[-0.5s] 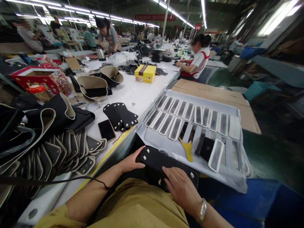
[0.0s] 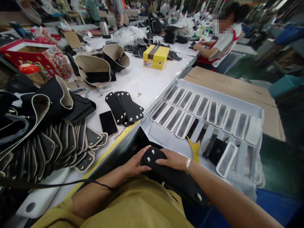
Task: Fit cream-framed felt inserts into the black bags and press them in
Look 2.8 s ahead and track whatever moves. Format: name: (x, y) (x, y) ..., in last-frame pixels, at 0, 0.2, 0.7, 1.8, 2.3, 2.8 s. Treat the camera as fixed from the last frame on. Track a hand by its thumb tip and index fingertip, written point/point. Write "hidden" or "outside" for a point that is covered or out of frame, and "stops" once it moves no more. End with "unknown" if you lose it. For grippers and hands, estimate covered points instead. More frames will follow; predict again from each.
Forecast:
black bag with metal studs: (172, 175) (170, 175) (166, 172) (172, 172) (172, 175) (176, 179)
left hand: (149, 170)/(149, 146) (149, 169)/(150, 146) (149, 153)/(153, 146) (153, 151)/(154, 148) (152, 155)/(153, 148) (152, 160)/(152, 146)
right hand: (157, 161)/(157, 155) (154, 164)/(157, 156) (153, 166)/(157, 153) (188, 174)/(181, 163) (208, 191)/(196, 176) (208, 195)/(209, 177)

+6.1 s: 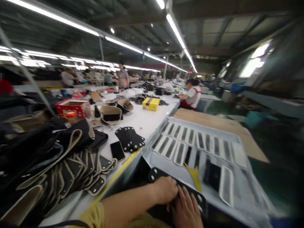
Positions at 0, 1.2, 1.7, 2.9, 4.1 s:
black bag with metal studs: (176, 195) (176, 201) (175, 203) (179, 199) (173, 198)
left hand: (176, 196)/(175, 192) (176, 195)/(180, 199) (176, 196)/(180, 200) (175, 220)/(182, 199) (157, 180)/(153, 169)

